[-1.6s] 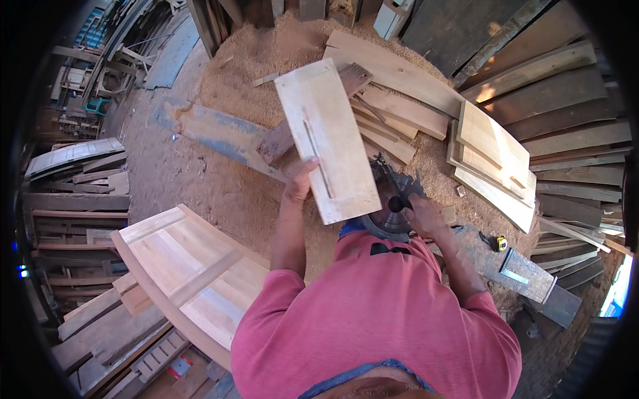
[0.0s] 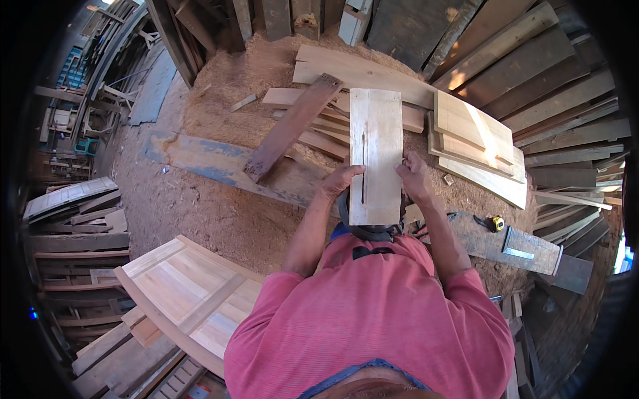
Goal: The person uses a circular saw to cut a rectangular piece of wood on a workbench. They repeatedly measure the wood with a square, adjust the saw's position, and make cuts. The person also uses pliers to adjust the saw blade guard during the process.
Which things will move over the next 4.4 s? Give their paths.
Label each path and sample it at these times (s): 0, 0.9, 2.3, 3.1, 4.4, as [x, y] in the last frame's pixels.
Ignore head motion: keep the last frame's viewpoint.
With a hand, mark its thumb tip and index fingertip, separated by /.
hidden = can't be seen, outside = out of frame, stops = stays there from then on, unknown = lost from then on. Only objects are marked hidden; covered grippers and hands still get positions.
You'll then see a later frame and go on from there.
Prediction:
pale rectangular board with a slot: [375, 157] [388, 183] [373, 186] [377, 183] [390, 187]
circular saw: [373, 221] [372, 207] [366, 204] [366, 200] [381, 204]
metal try square with black handle: [516, 252] [516, 252] [516, 252] [516, 252] [521, 266]
left hand: [362, 164]/[372, 161] [362, 159]/[351, 148] [366, 175]/[343, 150] [372, 163]/[355, 142] [388, 171]/[383, 142]
right hand: [396, 167]/[395, 155] [397, 179]/[393, 180] [413, 201]/[411, 201] [445, 237]/[445, 234] [507, 268]/[507, 268]

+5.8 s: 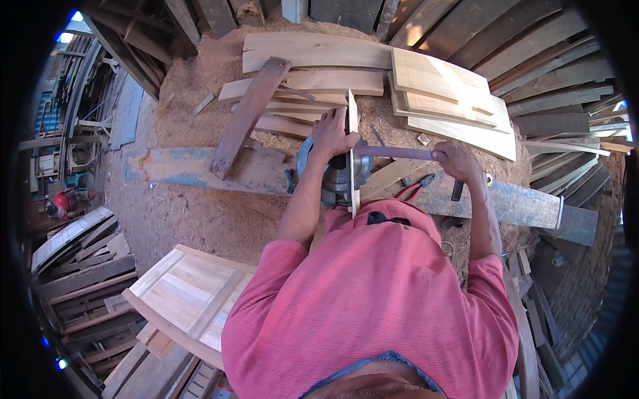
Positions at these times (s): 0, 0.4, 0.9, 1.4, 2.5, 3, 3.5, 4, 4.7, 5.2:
pale rectangular board with a slot: [353, 155] [353, 154] [354, 154] [352, 153] [344, 151] [342, 150] [350, 147] [351, 148] [347, 150] [336, 157]
metal try square with black handle: [409, 154] [409, 152] [410, 151] [409, 151] [431, 161] [434, 164] [437, 166] [437, 166] [436, 165] [428, 152]
left hand: [352, 134]/[344, 106] [353, 135]/[345, 107] [352, 134]/[344, 108] [352, 134]/[343, 107] [340, 127]/[328, 104] [336, 125]/[319, 106] [345, 125]/[326, 107] [346, 129]/[329, 109] [342, 128]/[325, 109] [324, 138]/[312, 116]
right hand: [436, 154]/[439, 157] [437, 153]/[440, 156] [440, 153]/[440, 154] [436, 152]/[437, 154] [441, 186]/[446, 179] [429, 187]/[431, 186] [396, 208]/[401, 211] [400, 194]/[417, 192] [428, 184]/[436, 185] [429, 137]/[427, 138]

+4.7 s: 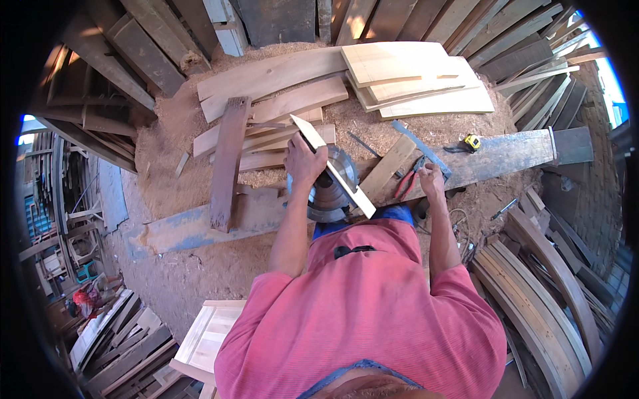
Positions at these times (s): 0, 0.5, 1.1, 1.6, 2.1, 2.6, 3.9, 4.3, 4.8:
pale rectangular board with a slot: [333, 167] [325, 177] [320, 176] [320, 174] [320, 174] [319, 178] [322, 178] stops
circular saw: [326, 188] [321, 198] [320, 201] [313, 197] [312, 196] [314, 201] [317, 203] [317, 204] [323, 203]
metal try square with black handle: [422, 148] [410, 144] hidden hidden hidden [436, 157] stops
long wooden plank with a hole near one end: [272, 144] [272, 144] [272, 144] [272, 144] [272, 144] [272, 144] [291, 152] [345, 156] [338, 156]
left hand: [322, 147]/[299, 134] [308, 162]/[290, 145] [308, 172]/[290, 154] [315, 173]/[294, 153] [317, 171]/[295, 150] [314, 179]/[293, 158] [317, 178]/[298, 155] stops
right hand: [421, 169]/[428, 166] [407, 123]/[405, 124] [347, 104]/[349, 109] [346, 107]/[352, 110] [351, 103]/[358, 105] [341, 137]/[349, 138] [339, 155]/[341, 162] [393, 169]/[397, 176] [356, 179]/[345, 150]

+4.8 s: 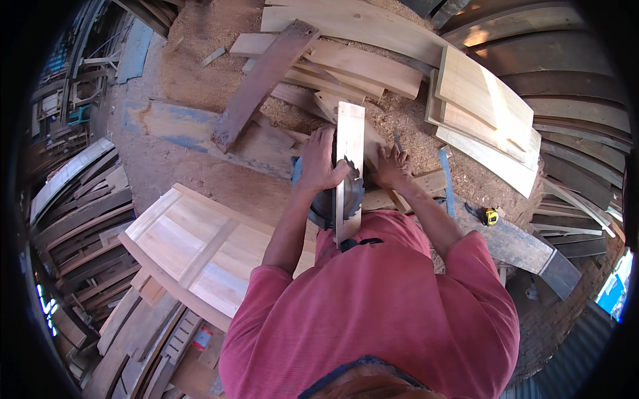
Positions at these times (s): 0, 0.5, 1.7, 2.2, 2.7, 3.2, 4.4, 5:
circular saw: [332, 195] [325, 190] [329, 178] [329, 180] [330, 179] [328, 179] stops
long wooden plank with a hole near one end: [372, 148] [376, 162] [469, 215] [461, 221] [459, 220] [459, 217] [459, 210] [462, 199]
left hand: [342, 161]/[334, 127] [333, 155]/[329, 125] [346, 141]/[338, 110] [349, 143]/[341, 115] [353, 144]/[345, 115] [351, 144]/[342, 115] [347, 142]/[339, 113] [336, 141]/[329, 119]
right hand: [375, 174]/[382, 140] [385, 193]/[393, 154] [441, 200]/[450, 190] [424, 200]/[436, 189] [427, 201]/[438, 190] [426, 199]/[437, 187] [424, 192]/[434, 180] [452, 187]/[455, 180]

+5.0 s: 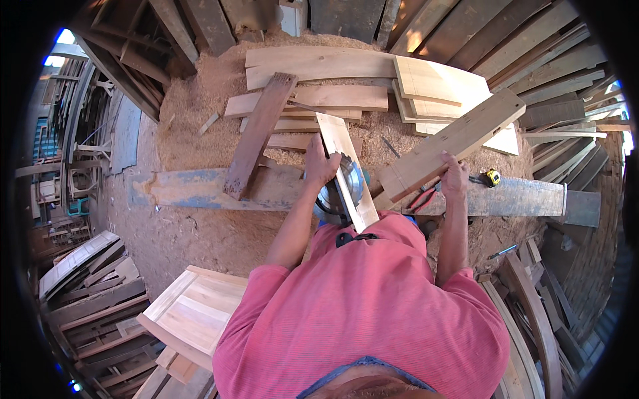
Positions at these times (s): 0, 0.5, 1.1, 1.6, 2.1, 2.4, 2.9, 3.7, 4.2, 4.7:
pale rectangular board with a slot: [347, 173] [346, 175] [343, 177] [349, 173] [366, 170] [369, 168] stops
circular saw: [336, 193] [337, 196] [338, 201] [340, 196] [350, 190] stops
metal try square with black handle: [456, 198] [456, 198] [456, 198] [456, 198] [445, 152] [448, 150] [432, 144] [419, 143] stops
long wooden plank with a hole near one end: [454, 146] [401, 109] [356, 102] [363, 97] stops
left hand: [337, 152]/[326, 137] [332, 159]/[321, 141] [331, 167]/[316, 147] [340, 159]/[325, 138] [361, 155]/[347, 128] [364, 153]/[349, 125] [368, 154]/[353, 124] stops
right hand: [445, 153]/[445, 150] [406, 117]/[407, 121] [359, 109]/[365, 113] [431, 129]/[431, 127] [445, 174]/[452, 166] [448, 170]/[450, 165] [438, 158]/[436, 162] [426, 156]/[424, 158] stops

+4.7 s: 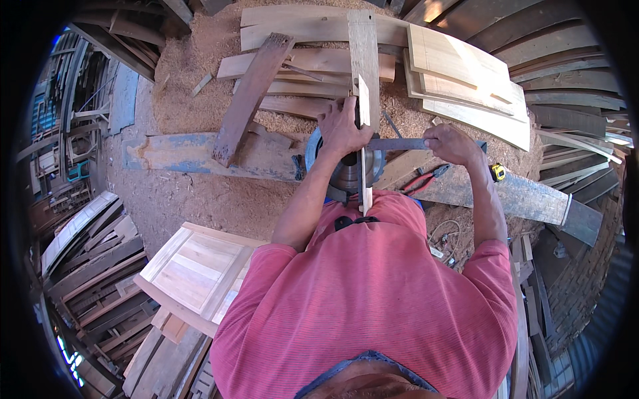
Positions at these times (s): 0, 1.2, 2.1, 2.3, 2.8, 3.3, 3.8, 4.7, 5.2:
pale rectangular board with a slot: [365, 146] [371, 146] [373, 145] [374, 144] [374, 144] [363, 143] [337, 148] stops
circular saw: [343, 165] [348, 163] [351, 162] [352, 161] [352, 161] [343, 161] [324, 168] stops
metal try square with black handle: [411, 144] [418, 149] [421, 146] [422, 146] [421, 147] [456, 124] [448, 130] [441, 126] hidden
long wooden plank with a hole near one end: [363, 66] [363, 66] [363, 66] [363, 66] [363, 66] [363, 66] [363, 66] [363, 68] [372, 24]
left hand: [367, 128]/[352, 95] [372, 135]/[362, 96] [373, 133]/[364, 94] [374, 133]/[364, 94] [373, 134]/[364, 93] [360, 131]/[346, 96] [326, 133]/[316, 106] [330, 138]/[319, 108] [330, 138]/[320, 107]
right hand: [429, 143]/[428, 145] [434, 151]/[434, 154] [435, 147]/[437, 150] [436, 148]/[437, 151] [433, 148]/[435, 150] [460, 138]/[460, 138] [451, 152]/[456, 147] [373, 89]/[378, 91] [393, 43]/[397, 44]

